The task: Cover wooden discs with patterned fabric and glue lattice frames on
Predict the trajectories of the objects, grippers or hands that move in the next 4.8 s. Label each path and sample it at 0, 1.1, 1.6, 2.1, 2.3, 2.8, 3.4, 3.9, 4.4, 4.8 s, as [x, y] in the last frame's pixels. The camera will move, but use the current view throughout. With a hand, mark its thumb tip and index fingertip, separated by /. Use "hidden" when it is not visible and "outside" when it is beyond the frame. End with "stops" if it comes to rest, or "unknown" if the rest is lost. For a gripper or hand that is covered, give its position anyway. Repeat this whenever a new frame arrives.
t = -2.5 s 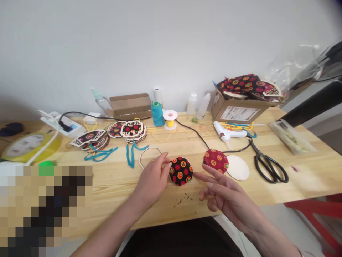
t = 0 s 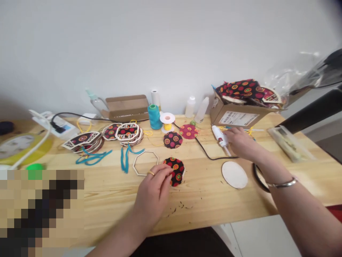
white hot glue gun: [221, 137] [224, 170] [215, 182] [208, 182] [207, 181] [208, 173] [209, 176] [210, 174] [226, 157] [255, 139]
left hand: [167, 175]/[173, 171] [180, 178]/[180, 178] [178, 176]/[180, 179] [177, 177]/[180, 180] [177, 177]/[180, 180] [177, 177]/[180, 179] [178, 177]/[180, 180] [177, 177]/[180, 180] [177, 174]/[183, 169] [180, 174]/[184, 170]
right hand: [231, 140]/[222, 137] [223, 173]/[221, 167] [212, 194]/[218, 185] [204, 196]/[215, 185] [204, 196]/[215, 185] [203, 184]/[216, 178] [203, 188]/[216, 180] [205, 185]/[218, 179] [216, 160]/[223, 163] [240, 140]/[249, 150]

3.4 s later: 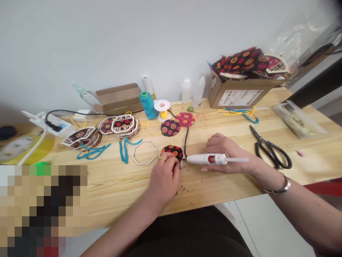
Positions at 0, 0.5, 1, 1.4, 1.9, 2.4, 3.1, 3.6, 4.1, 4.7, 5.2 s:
black patterned fabric-covered disc: [173, 155] [173, 155] [173, 155] [174, 154] [174, 154] [173, 154] [173, 155] [171, 159] [175, 160] [178, 159] [178, 159]
white hot glue gun: [208, 159] [209, 157] [225, 138] [256, 116] [244, 120] [220, 126] [218, 127] [222, 130] stops
left hand: [177, 163]/[179, 165] [176, 163]/[180, 166] [177, 160]/[182, 155] [180, 160]/[183, 156] [180, 160]/[184, 155] [180, 161]/[185, 155] [177, 161]/[183, 149] [157, 172]/[156, 160] [161, 176]/[160, 163] [164, 174]/[161, 155] [164, 173]/[161, 155]
right hand: [202, 171]/[216, 163] [204, 169]/[218, 162] [214, 143]/[222, 145] [239, 118]/[250, 128] [231, 122]/[238, 128] [221, 128]/[225, 126] [224, 134]/[216, 122] [192, 168]/[186, 148] [195, 162]/[184, 143] [171, 194]/[171, 169] [170, 196]/[170, 170]

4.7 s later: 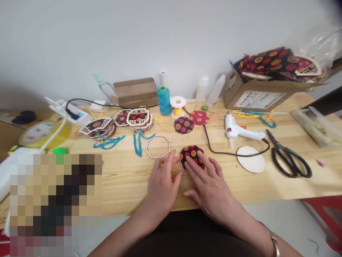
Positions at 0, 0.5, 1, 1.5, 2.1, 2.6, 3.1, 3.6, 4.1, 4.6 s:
left hand: [178, 169]/[176, 151] [177, 168]/[176, 150] [177, 168]/[177, 151] [178, 169]/[184, 152] [179, 169]/[183, 154] [181, 167]/[187, 154] [192, 165]/[199, 155] [191, 166]/[199, 157] [189, 164]/[195, 155] [182, 164]/[186, 153]
right hand: [185, 189]/[185, 165] [184, 191]/[184, 166] [183, 191]/[183, 166] [186, 189]/[184, 164] [184, 182]/[188, 153] [206, 169]/[211, 147] [202, 178]/[199, 170] [197, 178]/[200, 170] [205, 173]/[215, 150] [182, 181]/[185, 151]

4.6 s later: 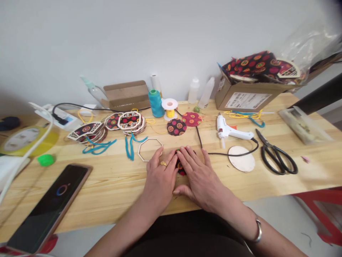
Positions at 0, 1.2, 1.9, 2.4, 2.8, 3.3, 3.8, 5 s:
left hand: [174, 166]/[179, 155] [166, 170]/[174, 156] [170, 169]/[166, 147] [170, 169]/[167, 147] [167, 166]/[166, 147] [178, 168]/[182, 154] [178, 169]/[180, 156] [179, 168]/[181, 158]
right hand: [174, 184]/[178, 154] [174, 189]/[176, 156] [171, 196]/[173, 162] [170, 197]/[172, 162] [189, 178]/[193, 147] [183, 180]/[182, 153] [179, 190]/[182, 154] [188, 202]/[185, 165]

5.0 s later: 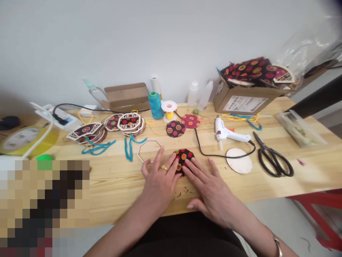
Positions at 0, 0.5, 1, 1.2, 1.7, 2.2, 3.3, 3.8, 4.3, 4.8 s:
octagonal wooden frame: [150, 151] [150, 151] [150, 151] [150, 151] [150, 151] [150, 152] [183, 162] stops
left hand: [177, 170]/[180, 159] [178, 165]/[180, 152] [177, 165]/[180, 152] [171, 162]/[176, 153] [167, 164]/[167, 169] [153, 161]/[156, 162] [170, 167]/[173, 158] [174, 170]/[175, 157] [175, 170]/[176, 163] [178, 172]/[171, 155]
right hand: [186, 203]/[184, 166] [179, 183]/[183, 152] [180, 183]/[185, 151] [201, 172]/[193, 161] [206, 174]/[205, 188] [205, 172]/[193, 175] [193, 160]/[192, 152] [198, 161]/[193, 152] [197, 161]/[192, 155] [195, 164]/[194, 153]

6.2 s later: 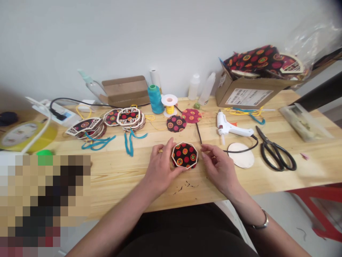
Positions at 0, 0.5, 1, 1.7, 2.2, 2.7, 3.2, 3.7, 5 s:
left hand: [185, 166]/[175, 137] [182, 165]/[175, 136] [182, 166]/[177, 138] [181, 166]/[178, 141] [183, 169]/[177, 141] [182, 168]/[176, 142] [182, 168]/[176, 142] stops
right hand: [204, 154]/[201, 147] [207, 154]/[201, 146] [207, 156]/[200, 148] [206, 155]/[199, 149] [197, 159]/[197, 146] [191, 164]/[193, 145] [191, 163]/[192, 146] [192, 164]/[192, 147] [194, 159]/[196, 145]

